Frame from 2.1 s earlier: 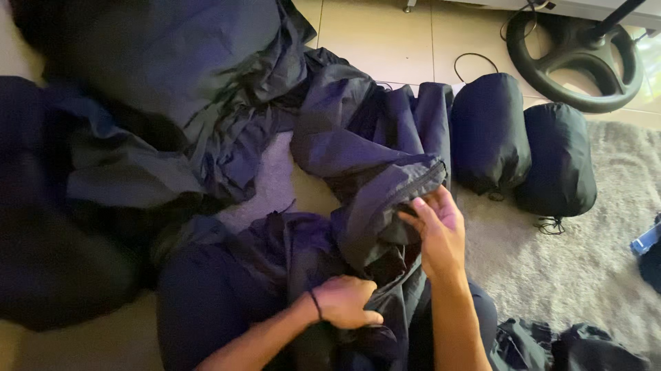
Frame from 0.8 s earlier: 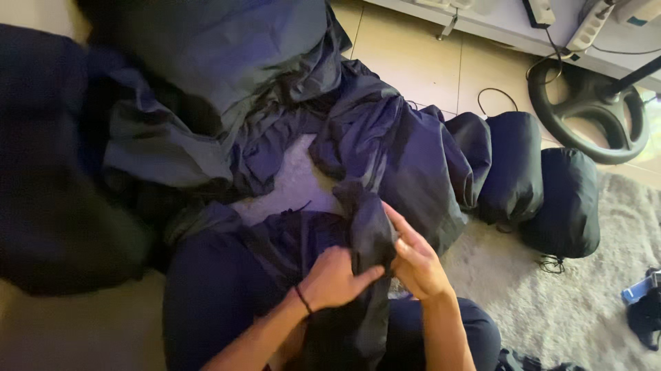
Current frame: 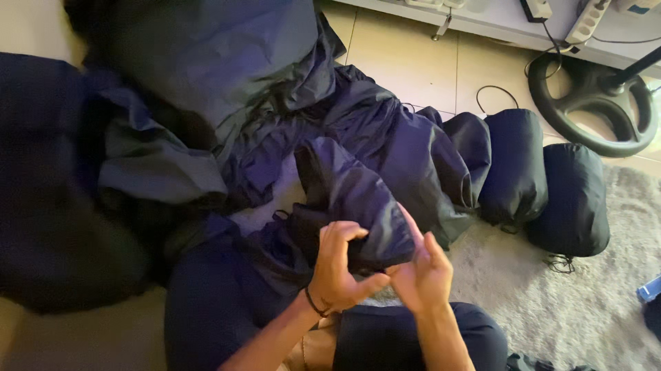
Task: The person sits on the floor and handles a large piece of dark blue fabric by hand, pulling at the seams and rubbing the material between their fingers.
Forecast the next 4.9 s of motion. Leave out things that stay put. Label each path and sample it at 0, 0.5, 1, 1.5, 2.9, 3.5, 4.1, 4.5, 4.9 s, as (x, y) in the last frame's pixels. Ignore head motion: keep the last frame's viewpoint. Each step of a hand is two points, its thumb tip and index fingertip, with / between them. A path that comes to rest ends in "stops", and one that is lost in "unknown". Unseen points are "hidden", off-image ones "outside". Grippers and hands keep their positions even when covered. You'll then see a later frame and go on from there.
left hand: (388, 279)/(365, 235) (360, 259)/(350, 247) (362, 266)/(352, 253) (334, 228)/(330, 244) (346, 246)/(344, 249) (359, 265)/(341, 257) (320, 218)/(314, 239) (328, 224)/(324, 242) (335, 228)/(324, 248)
right hand: (427, 233)/(392, 206) (369, 251)/(372, 250) (394, 245)/(390, 252) (391, 241)/(386, 241) (373, 248)/(371, 253) (364, 254)/(367, 257) (339, 270)/(345, 264) (340, 272)/(352, 274) (371, 256)/(371, 262)

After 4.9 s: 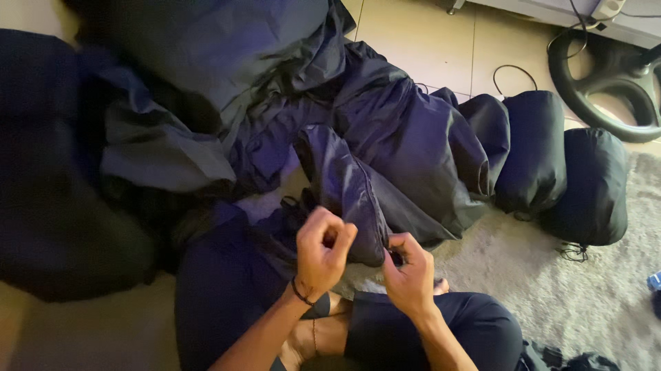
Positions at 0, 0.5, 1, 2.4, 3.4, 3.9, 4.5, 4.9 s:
left hand: (351, 222)/(339, 243) (370, 239)/(356, 250) (361, 231)/(351, 241) (362, 240)/(360, 247) (362, 231)/(358, 245) (370, 240)/(357, 229) (360, 231)/(344, 244) (366, 248)/(353, 232)
right hand: (386, 249)/(386, 255) (387, 242)/(388, 244) (396, 239)/(401, 238) (410, 235)/(403, 244) (368, 258)/(383, 251) (377, 261)/(384, 253) (370, 252)/(385, 263) (375, 244)/(385, 260)

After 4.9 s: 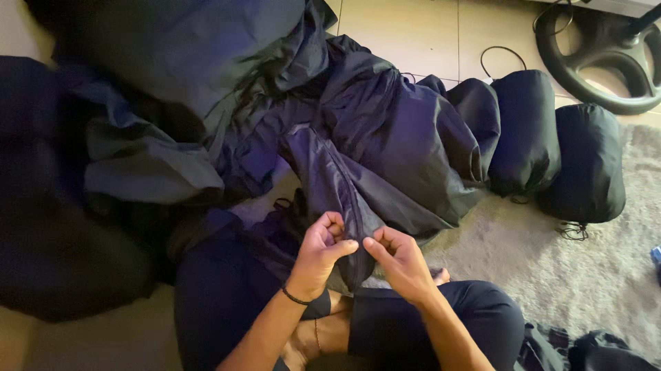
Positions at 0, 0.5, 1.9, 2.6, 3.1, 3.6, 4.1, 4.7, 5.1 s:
left hand: (357, 244)/(343, 229) (338, 218)/(342, 232) (354, 225)/(350, 238) (360, 239)/(350, 239) (349, 220)/(358, 229) (340, 219)/(348, 213) (331, 213)/(337, 219) (328, 215)/(325, 233) (328, 216)/(326, 234)
right hand: (366, 240)/(377, 255) (350, 254)/(363, 248) (378, 230)/(380, 238) (382, 229)/(377, 235) (379, 228)/(383, 246) (366, 236)/(385, 253) (369, 236)/(389, 252) (372, 233)/(377, 247) (374, 236)/(389, 250)

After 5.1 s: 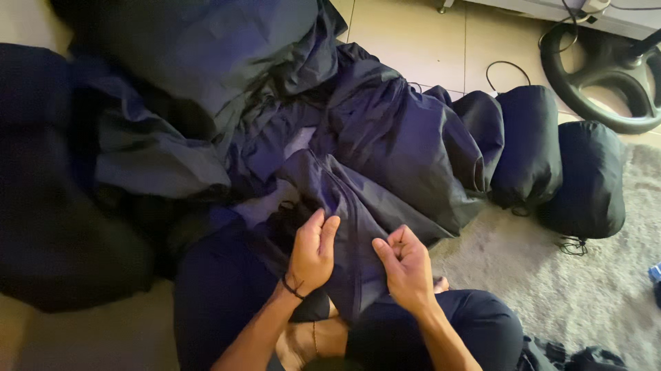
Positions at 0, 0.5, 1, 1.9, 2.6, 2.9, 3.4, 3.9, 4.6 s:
left hand: (334, 218)/(330, 235) (334, 219)/(328, 236) (344, 232)/(351, 240) (351, 229)/(345, 245) (330, 208)/(339, 212) (338, 218)/(344, 214) (340, 220)/(328, 216) (332, 212)/(333, 215) (331, 218)/(328, 225)
right hand: (377, 240)/(391, 254) (375, 239)/(386, 254) (391, 232)/(391, 248) (370, 239)/(380, 258) (349, 262)/(360, 266) (366, 241)/(373, 262) (392, 230)/(388, 242) (368, 241)/(374, 249) (371, 238)/(371, 250)

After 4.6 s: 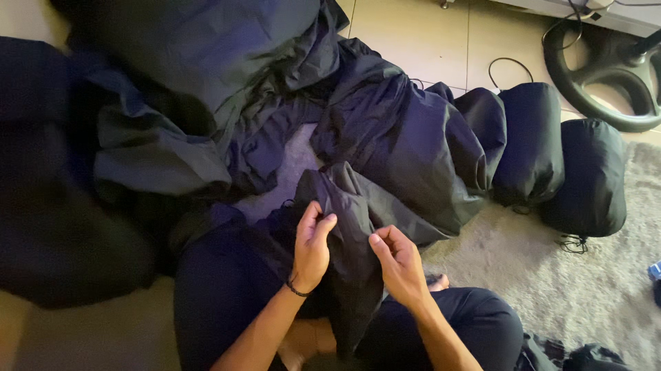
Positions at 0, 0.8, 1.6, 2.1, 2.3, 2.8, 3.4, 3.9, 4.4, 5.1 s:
large dark blue fabric with a seam: (374, 185) (374, 186) (374, 186) (375, 186) (375, 186) (371, 186) (368, 189) (372, 186) (371, 188) (395, 181)
left hand: (332, 217)/(330, 224) (349, 223)/(343, 224) (346, 223)/(340, 228) (346, 220)/(340, 226) (334, 214)/(331, 219) (336, 211)/(334, 216) (350, 230)/(343, 227) (336, 209)/(322, 230) (363, 310)/(359, 301) outside/(383, 361)
right hand: (373, 236)/(373, 249) (373, 237)/(381, 249) (382, 234)/(385, 246) (375, 235)/(379, 251) (363, 244)/(376, 259) (378, 237)/(382, 245) (380, 232)/(391, 254) (364, 249)/(379, 259) (415, 213)/(407, 223) (439, 152)/(413, 149)

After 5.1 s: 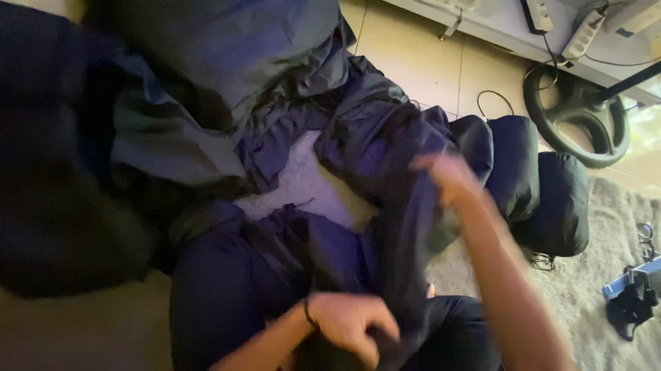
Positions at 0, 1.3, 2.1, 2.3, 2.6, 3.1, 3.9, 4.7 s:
left hand: (375, 368)/(383, 357) (358, 233)/(348, 237) (344, 222)/(348, 218) (362, 232)/(368, 229) (367, 237)/(351, 252) (380, 254)/(372, 260) (356, 226)/(350, 241) (351, 222)/(333, 242)
right hand: (434, 168)/(410, 163) (386, 255)/(389, 267) (381, 259)/(396, 275) (378, 259)/(388, 256) (386, 252)/(384, 267) (397, 250)/(394, 252) (393, 253)/(401, 276) (396, 258)/(392, 269)

